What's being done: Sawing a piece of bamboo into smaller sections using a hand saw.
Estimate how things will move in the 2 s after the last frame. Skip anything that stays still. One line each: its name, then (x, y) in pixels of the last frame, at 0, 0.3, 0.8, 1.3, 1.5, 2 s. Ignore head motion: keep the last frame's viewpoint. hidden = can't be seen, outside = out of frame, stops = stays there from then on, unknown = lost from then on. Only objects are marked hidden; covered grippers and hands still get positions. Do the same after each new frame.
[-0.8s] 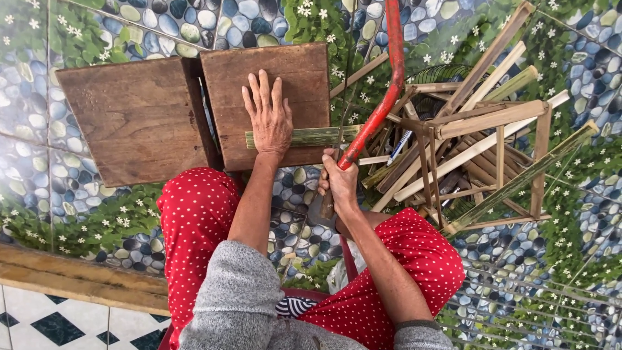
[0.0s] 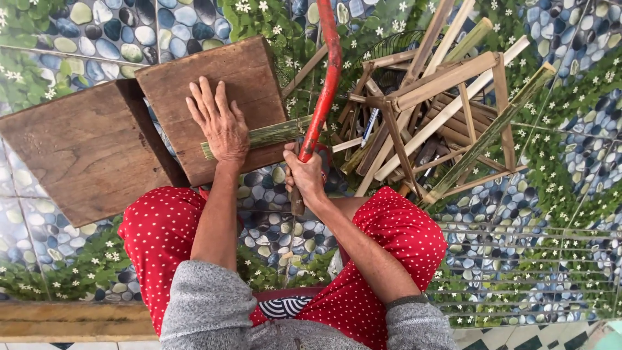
red bow saw: (332, 76) (331, 76) (323, 85) (321, 77) (319, 75) (316, 74)

